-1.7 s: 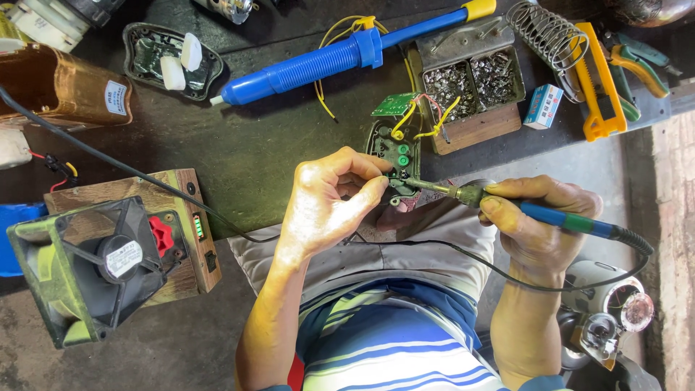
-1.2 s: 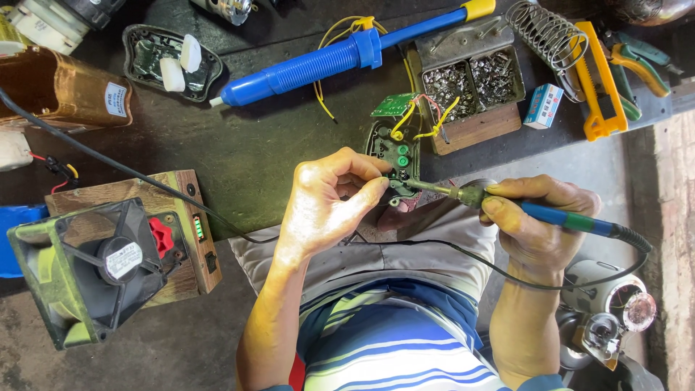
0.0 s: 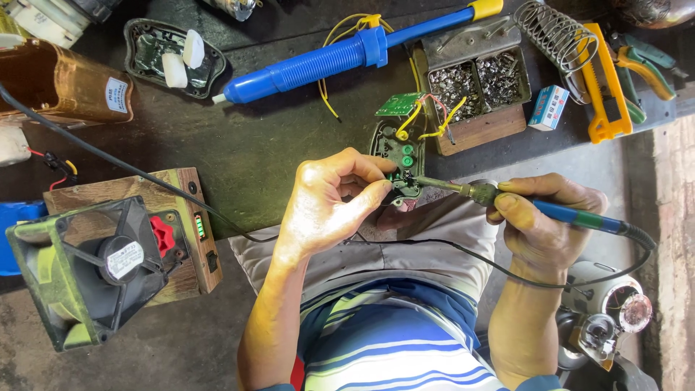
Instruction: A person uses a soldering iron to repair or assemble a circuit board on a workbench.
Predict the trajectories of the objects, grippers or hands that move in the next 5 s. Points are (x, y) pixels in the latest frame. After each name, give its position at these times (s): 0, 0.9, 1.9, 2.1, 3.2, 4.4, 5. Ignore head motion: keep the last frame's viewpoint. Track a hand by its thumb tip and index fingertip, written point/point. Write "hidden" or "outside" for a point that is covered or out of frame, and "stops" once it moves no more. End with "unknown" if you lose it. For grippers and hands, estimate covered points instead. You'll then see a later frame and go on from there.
blue-handled soldering iron: (528, 205) (522, 205) (517, 203) (522, 206) (509, 274) (570, 181) (517, 189)
black plastic housing with wired circuit board: (397, 159) (397, 158) (398, 158) (398, 157) (412, 163) (383, 150) (395, 141)
left hand: (384, 187)/(378, 190) (384, 187)/(379, 191) (381, 187)/(376, 192) (381, 187)/(376, 192) (400, 223)/(393, 217) (407, 182)/(339, 149) (371, 172)/(367, 108)
right hand: (503, 196)/(509, 184) (497, 199)/(503, 186) (494, 197)/(500, 183) (501, 199)/(506, 186) (493, 258)/(500, 258) (579, 197)/(565, 163) (501, 180)/(503, 176)

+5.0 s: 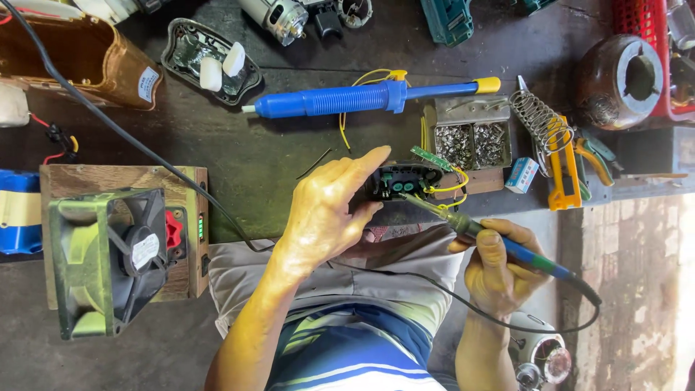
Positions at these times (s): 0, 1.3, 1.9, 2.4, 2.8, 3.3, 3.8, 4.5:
blue-handled soldering iron: (497, 240) (463, 254) (468, 237) (469, 231) (468, 229) (469, 228) (472, 227) (474, 227)
left hand: (375, 204)/(387, 149) (363, 194)/(376, 143) (362, 194)/(378, 147) stops
right hand: (485, 231)/(486, 227) (455, 245)/(459, 233) (465, 228)/(463, 220) (467, 223)/(463, 218) (467, 223)/(464, 218) (469, 220)/(464, 216) (471, 219)/(465, 214) (473, 220)/(469, 217)

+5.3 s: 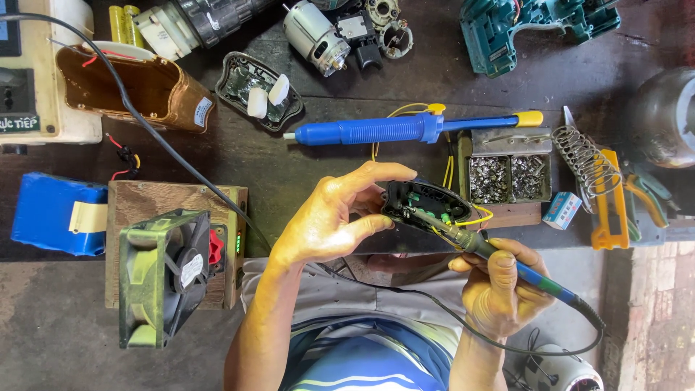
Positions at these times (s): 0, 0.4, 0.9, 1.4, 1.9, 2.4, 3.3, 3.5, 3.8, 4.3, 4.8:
blue-handled soldering iron: (501, 260) (499, 260) (499, 261) (499, 260) (500, 259) (500, 258) (481, 289) (478, 289) (479, 314) (430, 320) (425, 316)
black plastic housing with wired circuit board: (427, 206) (426, 205) (425, 206) (426, 206) (425, 205) (426, 207) (423, 195) (423, 195) (418, 193) stops
left hand: (389, 223)/(410, 180) (391, 224)/(408, 179) (391, 224)/(409, 181) (390, 224)/(409, 179) (389, 224)/(408, 179) (390, 225)/(410, 181) (399, 230)/(397, 174) (399, 233)/(394, 176) (399, 232)/(389, 181) (402, 233)/(382, 194) (404, 236)/(386, 205)
right hand: (500, 252)/(495, 246) (500, 253)/(494, 247) (498, 253)/(494, 247) (498, 253)/(494, 248) (499, 252)/(493, 247) (497, 250)/(492, 243) (478, 288)/(487, 275) (474, 287)/(482, 275) (475, 318)/(484, 305) (417, 314)/(427, 315) (411, 308)/(422, 307)

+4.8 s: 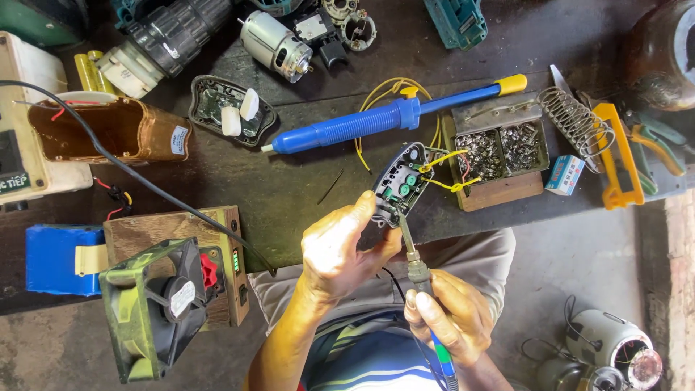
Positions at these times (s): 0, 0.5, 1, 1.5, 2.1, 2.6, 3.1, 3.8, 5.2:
blue-handled soldering iron: (428, 307) (428, 303) (431, 302) (458, 297) (454, 291) (454, 290) (453, 289) (453, 290) (498, 216)
left hand: (396, 230)/(371, 202) (398, 230)/(368, 201) (396, 229)/(364, 197) (397, 224)/(359, 192) (398, 226)/(359, 193) (398, 225)/(360, 193) (398, 226)/(360, 193) (399, 225)/(362, 193) (381, 223)/(362, 173)
right hand: (413, 301)/(423, 299) (413, 297)/(423, 294) (417, 297)/(428, 294) (446, 300)/(459, 294) (444, 290)/(455, 283) (445, 291)/(456, 282) (444, 289)/(455, 282) (444, 291)/(455, 281) (488, 202)/(482, 208)

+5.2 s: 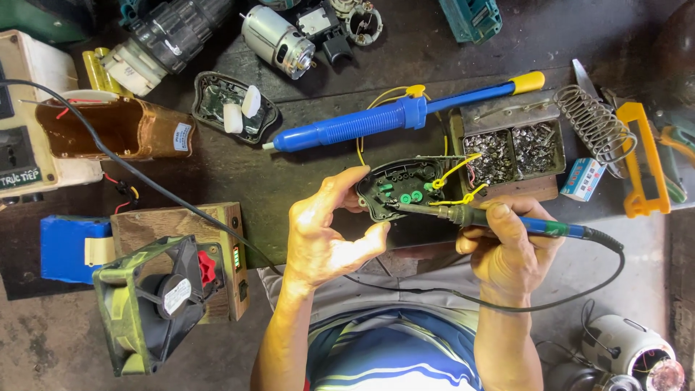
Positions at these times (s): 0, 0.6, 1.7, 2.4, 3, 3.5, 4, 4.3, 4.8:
blue-handled soldering iron: (505, 222) (505, 216) (509, 217) (513, 218) (539, 231) (466, 232) (468, 234) (478, 236) (490, 235)
left hand: (381, 224)/(362, 173) (381, 224)/(363, 173) (383, 225)/(364, 174) (387, 226)/(364, 175) (385, 225)/(365, 176) (381, 216)/(368, 181) (384, 220)/(372, 185) (390, 220)/(382, 194) (376, 193)/(383, 216)
right hand: (496, 206)/(489, 212) (500, 200)/(492, 206) (504, 200)/(496, 206) (508, 200)/(498, 207) (560, 221)/(540, 219) (430, 228)/(454, 243) (434, 226)/(454, 242) (442, 228)/(463, 241) (457, 236)/(475, 239)

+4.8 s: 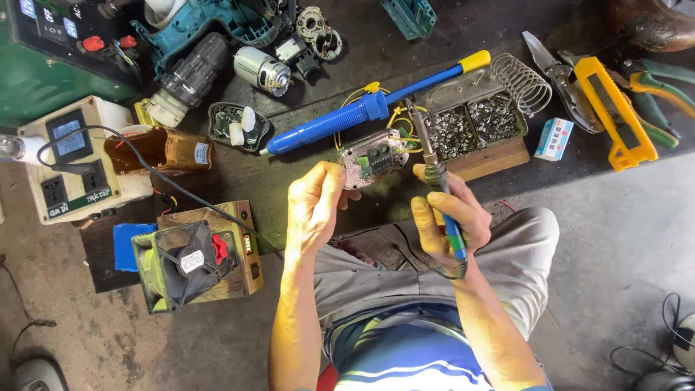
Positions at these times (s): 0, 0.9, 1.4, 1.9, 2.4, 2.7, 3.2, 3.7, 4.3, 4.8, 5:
blue-handled soldering iron: (441, 193) (436, 184) (455, 205) (444, 257) (438, 254) (457, 271) (458, 234) (469, 240) (436, 237) (431, 238) (430, 238)
black plastic housing with wired circuit board: (374, 159) (384, 143) (376, 139) (372, 144) (383, 160) (374, 165) (376, 157) stops
left hand: (342, 172)/(353, 191) (353, 165)/(353, 136) (346, 157)/(345, 131) (349, 164)/(341, 136) (365, 182)/(357, 172) (366, 193)/(359, 188) (377, 186)/(346, 161) (382, 186)/(349, 159) (384, 188)/(349, 165) stops
right hand: (413, 199)/(428, 199) (416, 185)/(418, 182) (434, 219)/(441, 212) (432, 270)/(431, 265) (428, 266)/(425, 258) (459, 287)/(457, 268) (434, 235)/(457, 227) (470, 252)/(468, 241) (415, 234)/(429, 232) (411, 233)/(425, 234) (409, 232)/(424, 235)

